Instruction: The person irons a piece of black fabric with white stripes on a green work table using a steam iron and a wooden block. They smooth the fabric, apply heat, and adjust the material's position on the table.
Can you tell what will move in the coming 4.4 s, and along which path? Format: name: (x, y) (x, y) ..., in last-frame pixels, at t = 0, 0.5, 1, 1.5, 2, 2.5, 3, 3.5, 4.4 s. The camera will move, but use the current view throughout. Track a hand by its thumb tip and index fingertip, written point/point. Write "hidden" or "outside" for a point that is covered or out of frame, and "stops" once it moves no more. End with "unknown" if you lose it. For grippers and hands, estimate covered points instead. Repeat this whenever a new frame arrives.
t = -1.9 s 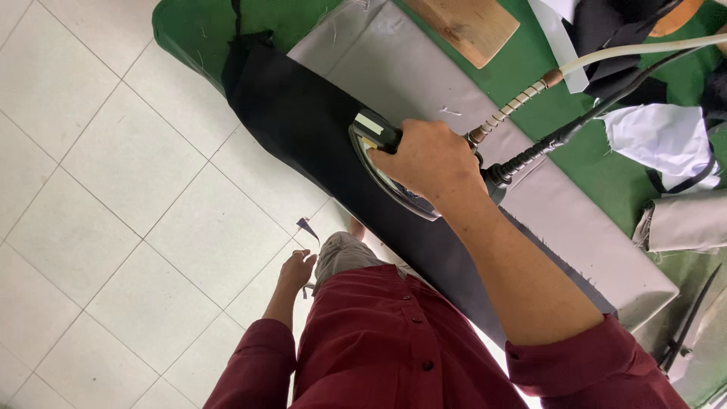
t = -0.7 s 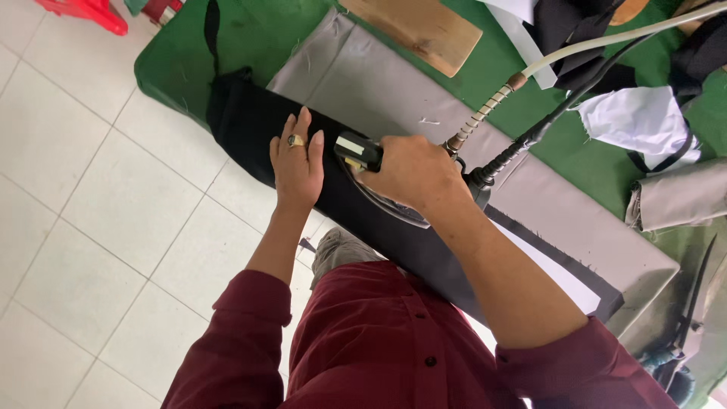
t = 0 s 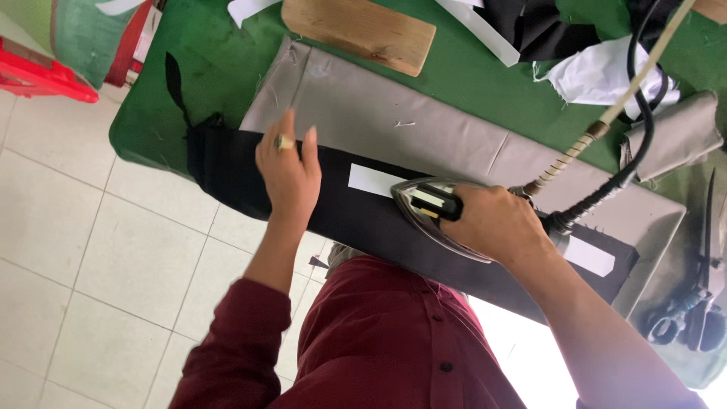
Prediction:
steam iron with black handle: (477, 220) (420, 194) (417, 189) (420, 192) (556, 251) (576, 249) (576, 252) (550, 246) (392, 179)
flat wooden block: (358, 28) (358, 16) (295, 134) (304, 150) (321, 164) (435, 191) (423, 194) (388, 185) (278, 152)
left hand: (311, 133)/(291, 112) (390, 67)/(399, 0) (331, 163)/(307, 111) (330, 150)/(292, 100) (340, 165)/(320, 109) (433, 225)/(458, 183) (429, 214)/(432, 163) (404, 198)/(401, 145) (302, 131)/(270, 104)
right hand: (443, 221)/(458, 209) (367, 201)/(396, 192) (388, 194)/(391, 188) (352, 209)/(395, 192) (511, 253)/(530, 247) (536, 261)/(547, 257) (537, 258)/(542, 248) (513, 249)/(521, 237) (369, 174)/(374, 180)

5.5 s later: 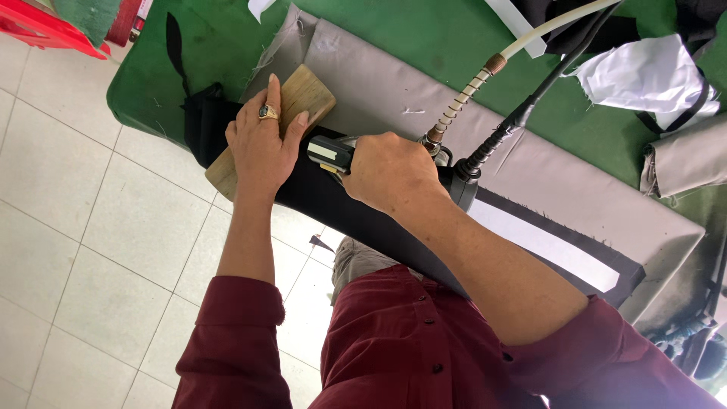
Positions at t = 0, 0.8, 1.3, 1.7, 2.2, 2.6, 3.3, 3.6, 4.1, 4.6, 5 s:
steam iron with black handle: (389, 170) (389, 170) (389, 168) (389, 168) (386, 164) (399, 171) (567, 258) (570, 261) (608, 294) (658, 309) (668, 309)
flat wooden block: (270, 133) (271, 133) (272, 133) (273, 133) (272, 133) (277, 133) (353, 173) (388, 180) (455, 212) (517, 233) (485, 220)
left hand: (306, 115)/(271, 78) (305, 115)/(273, 78) (308, 116)/(275, 79) (304, 115)/(275, 78) (305, 115)/(276, 80) (307, 115)/(279, 79) (384, 205)/(389, 142) (417, 220)/(440, 170) (474, 257)/(508, 213) (533, 278)/(576, 237) (507, 260)/(538, 212)
right hand: (375, 172)/(370, 160) (373, 169)/(368, 161) (374, 165)/(368, 155) (353, 170)/(367, 166) (353, 169)/(369, 177) (358, 174)/(381, 178) (536, 261)/(538, 258) (535, 259)/(541, 258) (580, 279)/(588, 274) (636, 286)/(640, 289) (652, 287)/(654, 282)

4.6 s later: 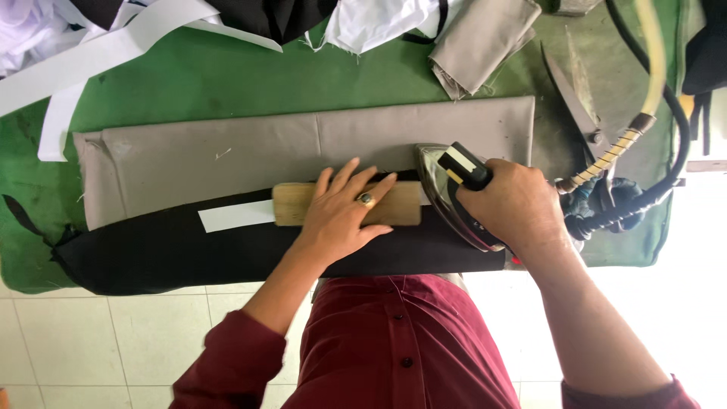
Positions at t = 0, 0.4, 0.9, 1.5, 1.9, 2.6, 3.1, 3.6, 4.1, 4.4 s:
steam iron with black handle: (491, 200) (491, 197) (492, 203) (489, 200) (478, 209) (250, 244) (214, 236) stops
flat wooden block: (346, 203) (313, 209) (301, 213) (326, 206) (287, 228) (124, 255) stops
left hand: (389, 232)/(395, 177) (359, 229)/(354, 175) (345, 236)/(340, 180) (372, 229)/(370, 174) (336, 241)/(322, 189) (161, 227)/(98, 214) (125, 226)/(103, 211) (122, 225)/(103, 210) stops
right hand: (457, 193)/(476, 189) (459, 189)/(477, 178) (456, 193)/(480, 185) (446, 190)/(480, 188) (432, 194)/(473, 205) (186, 291)/(233, 235) (154, 269)/(194, 226) (177, 250)/(192, 226) stops

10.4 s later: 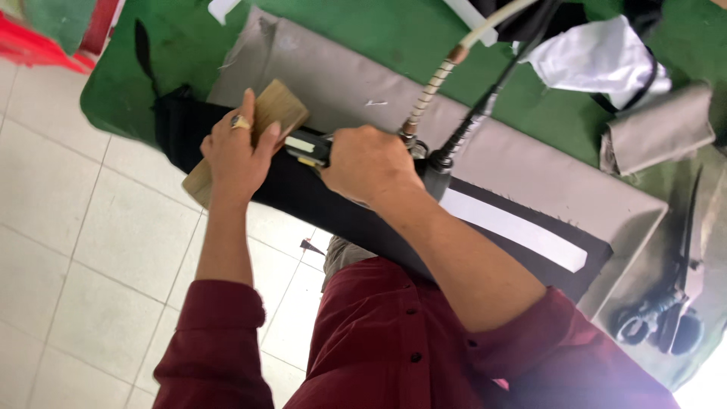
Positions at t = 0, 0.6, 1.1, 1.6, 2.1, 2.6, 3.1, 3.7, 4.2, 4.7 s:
steam iron with black handle: (366, 166) (482, 222) (532, 252) (623, 290) (606, 295) (603, 289) (532, 264) (495, 195) (422, 187) (354, 158)
flat wooden block: (245, 144) (264, 145) (387, 189) (495, 228) (416, 200) (415, 204) (365, 184) (301, 155) (240, 146) (235, 138)
left hand: (277, 126)/(248, 93) (302, 152)/(271, 96) (409, 230)/(442, 185) (513, 268)/(559, 226) (436, 237)/(465, 190) (438, 239)/(467, 190) (401, 208)/(406, 151) (340, 166)/(321, 109) (279, 136)/(232, 93) (262, 117)/(227, 87)
right hand: (335, 168)/(346, 163) (414, 218)/(459, 215) (496, 236)/(517, 235) (608, 266)/(624, 272) (566, 292)/(578, 281) (560, 285)/(570, 270) (493, 266)/(505, 252) (462, 194)/(462, 182) (393, 186)/(394, 182) (302, 154)/(333, 151)

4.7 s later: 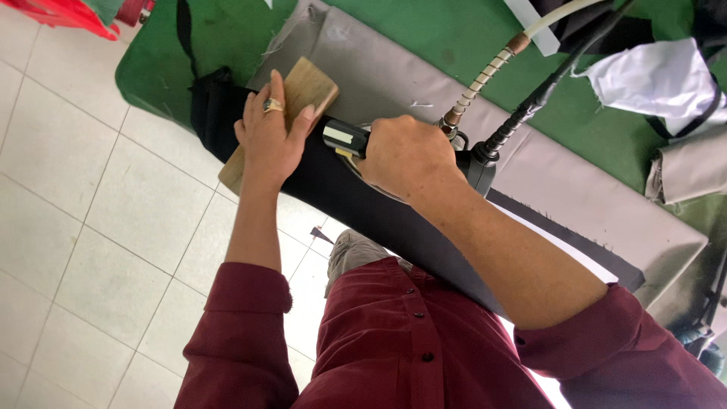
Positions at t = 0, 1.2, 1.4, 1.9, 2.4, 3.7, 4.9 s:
steam iron with black handle: (404, 162) (408, 172) (437, 186) (557, 258) (650, 328) (665, 332) (663, 331)
flat wooden block: (278, 127) (290, 119) (295, 131) (386, 179) (507, 227) (531, 239) (531, 239)
left hand: (309, 109)/(274, 73) (327, 103)/(286, 62) (339, 132)/(300, 77) (411, 222)/(432, 173) (517, 274)/(563, 231) (543, 285)/(587, 242) (541, 283)/(585, 242)
right hand: (353, 154)/(382, 152) (366, 166)/(383, 160) (371, 188)/(418, 181) (507, 237)/(531, 239) (632, 292)/(642, 304) (653, 293)/(661, 306) (648, 292)/(657, 308)

